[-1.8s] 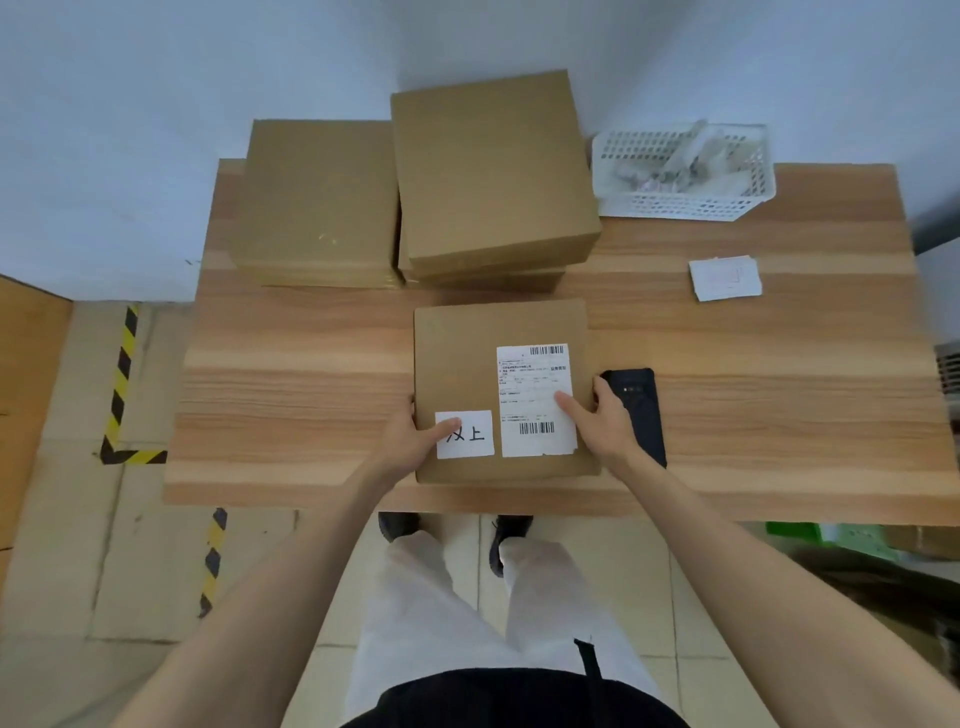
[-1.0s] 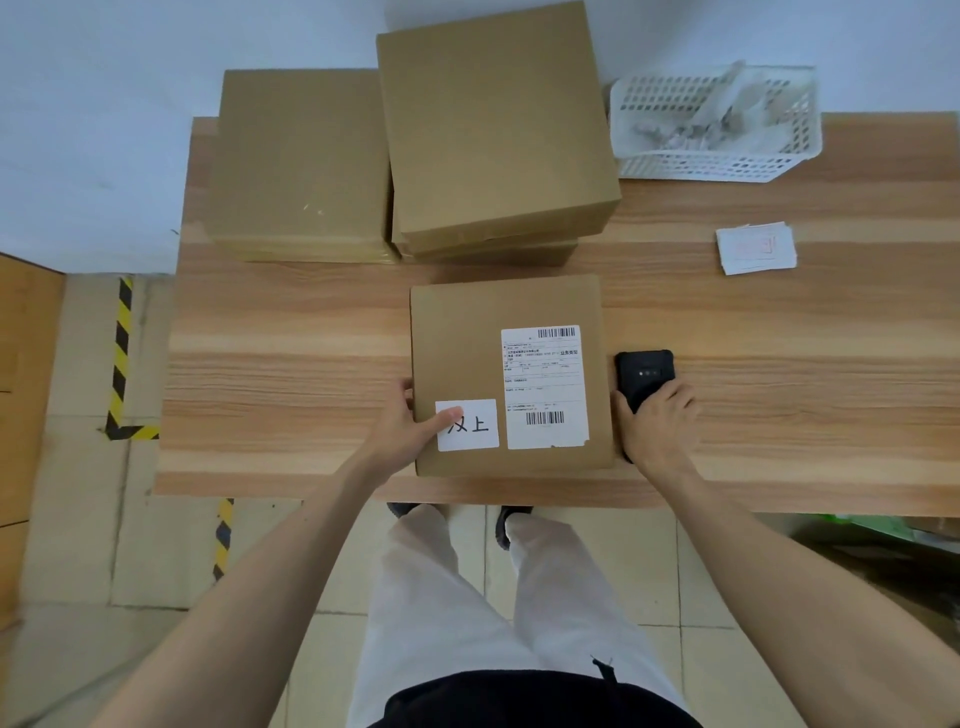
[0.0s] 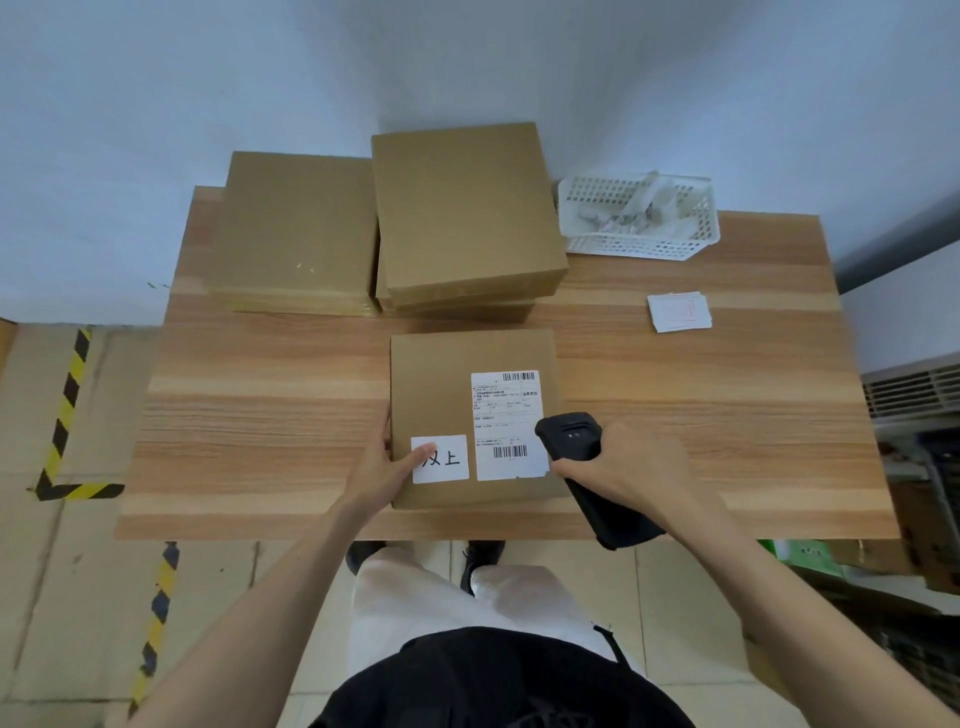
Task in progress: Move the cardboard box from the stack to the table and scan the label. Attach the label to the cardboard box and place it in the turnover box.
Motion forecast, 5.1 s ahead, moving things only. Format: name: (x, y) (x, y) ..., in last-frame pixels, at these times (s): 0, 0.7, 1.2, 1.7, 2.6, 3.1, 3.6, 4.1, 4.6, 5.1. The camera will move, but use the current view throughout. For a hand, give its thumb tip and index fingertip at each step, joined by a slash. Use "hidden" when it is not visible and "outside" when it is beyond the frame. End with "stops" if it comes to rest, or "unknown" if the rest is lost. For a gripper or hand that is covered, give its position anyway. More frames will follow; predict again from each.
cardboard box with shipping label and handwritten note: (475, 416) (478, 414) (479, 412) (507, 392) stops
black handheld scanner: (594, 477) (610, 450) (596, 449) (615, 430) stops
white sticker label with red stamp: (679, 311) (679, 311) (679, 311) (679, 311) (686, 304) (670, 312) (670, 303) (677, 294) (676, 267) (756, 219)
left hand: (436, 445)/(408, 402) (434, 445)/(404, 400) (432, 446)/(404, 402) (444, 376)/(428, 347) (678, 303)/(663, 290) (658, 308)/(648, 293) (653, 289)/(656, 297) (656, 280)/(658, 298) (664, 250)/(663, 265) (736, 189)/(729, 219)
right hand: (558, 459)/(604, 464) (579, 435)/(619, 450) (565, 441)/(621, 435) (592, 380)/(609, 369) (718, 305)/(714, 289) (698, 307)/(700, 291) (699, 296)/(697, 289) (712, 282)/(708, 290) (713, 271)/(709, 275) (815, 242)/(810, 247)

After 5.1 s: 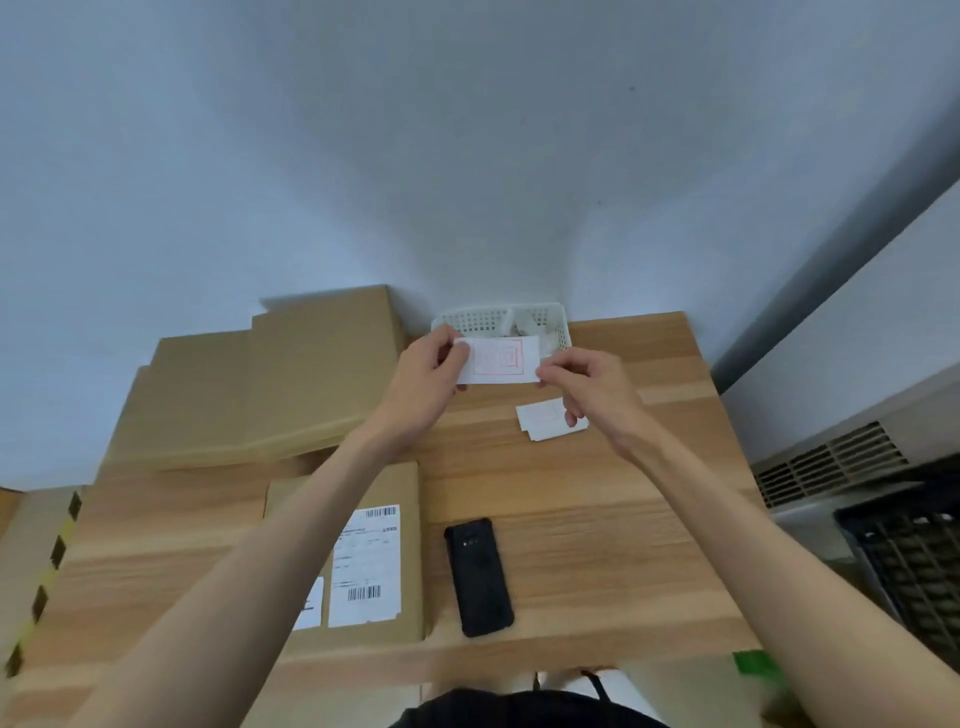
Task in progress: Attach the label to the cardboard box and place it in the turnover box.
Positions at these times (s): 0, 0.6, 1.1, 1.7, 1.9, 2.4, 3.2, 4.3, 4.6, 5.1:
white sticker label with red stamp: (498, 359) (498, 202) (530, 137) (606, 121) (623, 132) (676, 148) (676, 155) (619, 153) (645, 153) (684, 175)
left hand: (460, 344)/(464, 366) (529, 231)/(526, 239) (596, 184)/(592, 193) (587, 136)/(517, 89) (598, 138)/(596, 99) (668, 154)/(678, 124) (657, 155)/(670, 136) (599, 214)/(620, 187) (626, 193)/(638, 174) (685, 165)/(703, 155)
right hand: (541, 374)/(538, 378) (587, 236)/(573, 248) (662, 196)/(646, 210) (702, 154)/(686, 175) (704, 156)/(686, 174) (708, 150)/(683, 164) (725, 156)/(689, 170) (699, 184)/(682, 211) (696, 186)/(682, 206) (716, 178)/(678, 188)

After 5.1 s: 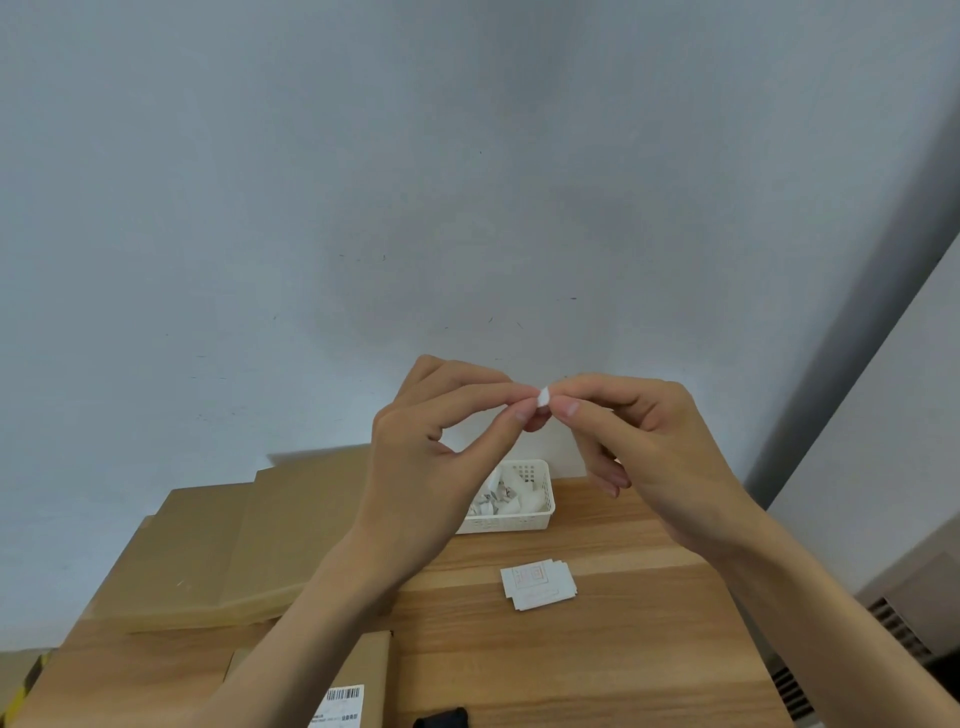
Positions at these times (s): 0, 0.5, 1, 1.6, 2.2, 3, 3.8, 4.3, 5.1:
white sticker label with red stamp: (543, 396) (552, 376) (522, 434) (522, 403) (516, 460) (439, 485) (451, 492) (451, 526) (311, 612)
left hand: (525, 398)/(539, 390) (533, 408)/(546, 396) (518, 416)/(532, 426) (511, 418)/(513, 425) (509, 445)/(516, 447) (432, 467)/(436, 470) (438, 483)/(443, 486) (438, 514)/(443, 520) (280, 626)/(280, 636)
right hand: (563, 400)/(535, 407) (566, 406)/(540, 422) (535, 427)/(520, 437) (527, 436)/(531, 442) (525, 448)/(512, 452) (552, 473)/(543, 477) (510, 466)/(516, 478) (446, 531)/(467, 529) (348, 603)/(343, 613)

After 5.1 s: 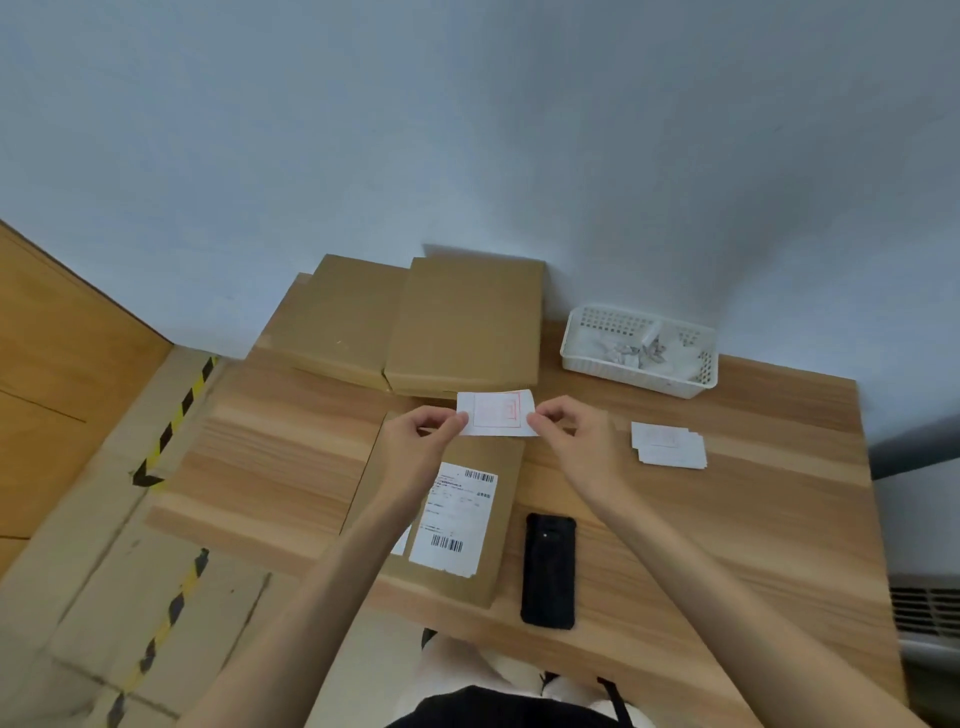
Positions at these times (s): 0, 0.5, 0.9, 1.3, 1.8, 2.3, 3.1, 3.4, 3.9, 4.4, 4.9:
cardboard box with shipping label and handwritten note: (430, 507) (430, 507) (430, 507) (430, 507) (430, 507) (436, 502) (429, 495) (470, 485) outside hidden hidden
white sticker label with red stamp: (497, 413) (425, 433) (416, 433) (417, 434) (420, 433) (421, 434) (407, 418) (443, 375) outside hidden hidden
left hand: (463, 415)/(462, 423) (400, 426)/(398, 436) (390, 429)/(391, 435) (407, 425)/(378, 428) (407, 435)/(379, 428) (388, 464)/(377, 440) (366, 495)/(367, 461) (390, 480)/(393, 437) (920, 637)/(911, 496) unknown
right hand: (533, 416)/(529, 424) (452, 441)/(452, 451) (446, 437)/(450, 447) (436, 426)/(467, 434) (434, 439)/(472, 444) (478, 469)/(510, 473) (484, 516)/(509, 498) (554, 516)/(573, 493) outside unknown

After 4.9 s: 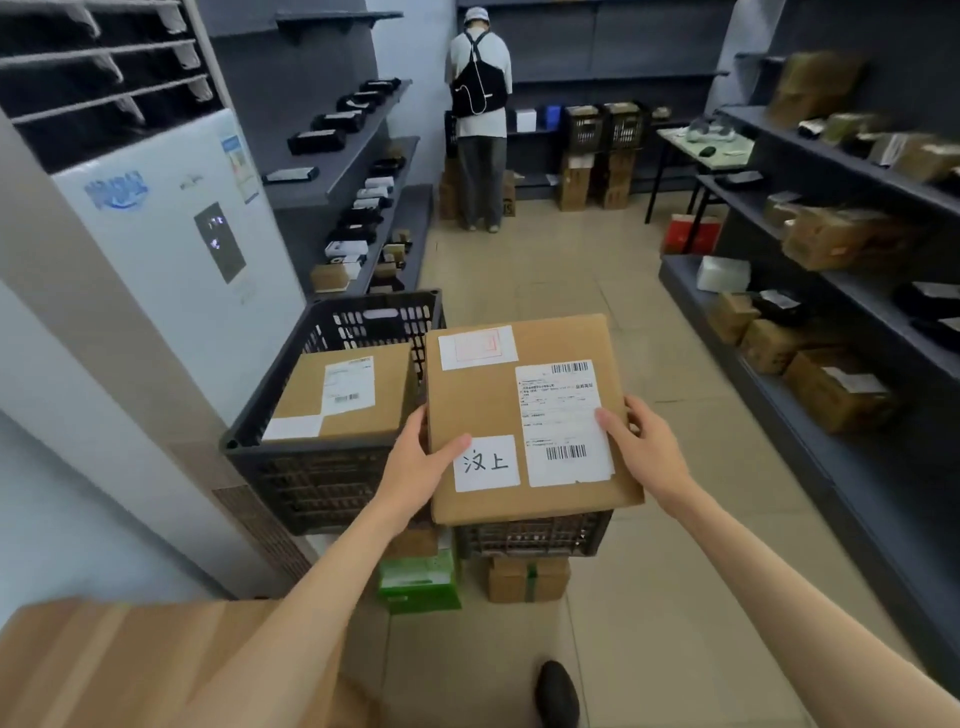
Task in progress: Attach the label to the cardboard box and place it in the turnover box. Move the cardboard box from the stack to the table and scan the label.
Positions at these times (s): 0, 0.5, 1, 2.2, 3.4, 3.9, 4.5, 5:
white sticker label with red stamp: (477, 347) (506, 349) (503, 375) hidden hidden hidden hidden hidden
left hand: (468, 433)/(435, 402) (496, 398)/(473, 391) (494, 419)/(470, 409) outside unknown
right hand: (601, 409)/(603, 399) (584, 386)/(587, 387) (575, 415)/(582, 412) outside unknown

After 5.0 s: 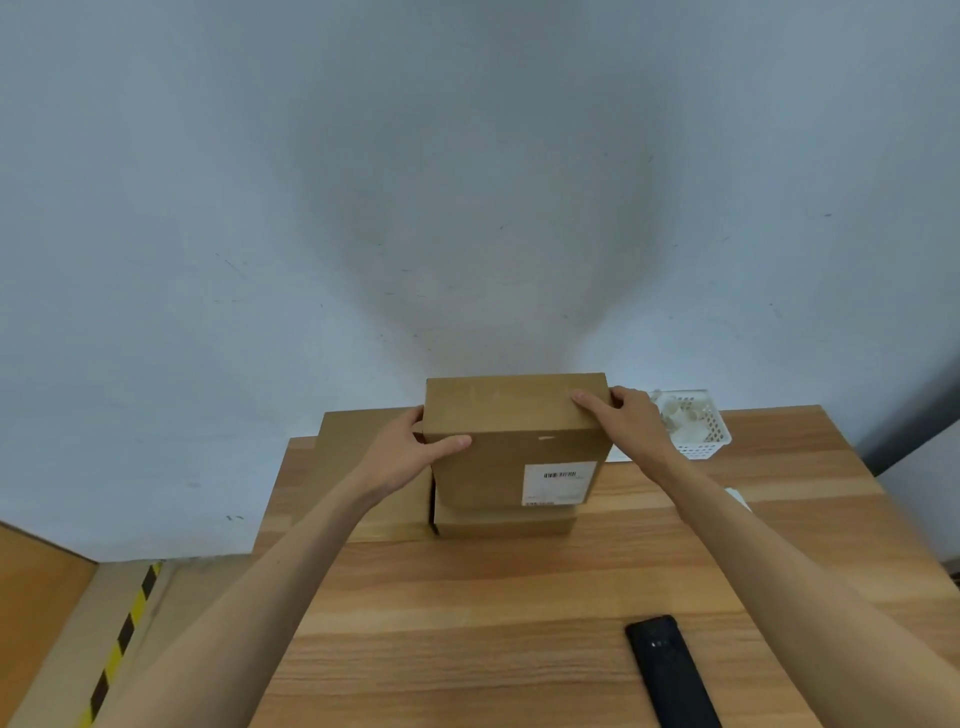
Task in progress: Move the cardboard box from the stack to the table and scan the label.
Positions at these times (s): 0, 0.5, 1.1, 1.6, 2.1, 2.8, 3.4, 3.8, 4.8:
black handheld scanner: (672, 678) (672, 678) (672, 678) (672, 678) (672, 678) (672, 678) (669, 677) (670, 675) (605, 629)
cardboard box with shipping label and white scuff: (518, 441) (513, 459) (496, 414) (527, 506) (511, 595) (518, 632) (520, 625) stops
left hand: (470, 437)/(445, 410) (469, 461)/(444, 395) (419, 462)/(420, 457) (440, 483)/(403, 428) (453, 600)/(444, 568) (468, 640)/(457, 625) (470, 636)/(457, 623) (475, 635)/(454, 623) (475, 632)/(450, 617)
right hand: (575, 390)/(585, 408) (574, 384)/(571, 404) (549, 453)/(570, 419) (581, 469)/(574, 423) (557, 518)/(580, 476) (565, 631)/(582, 616) (634, 673)/(702, 665) (635, 670)/(702, 665) (571, 613)/(610, 618)

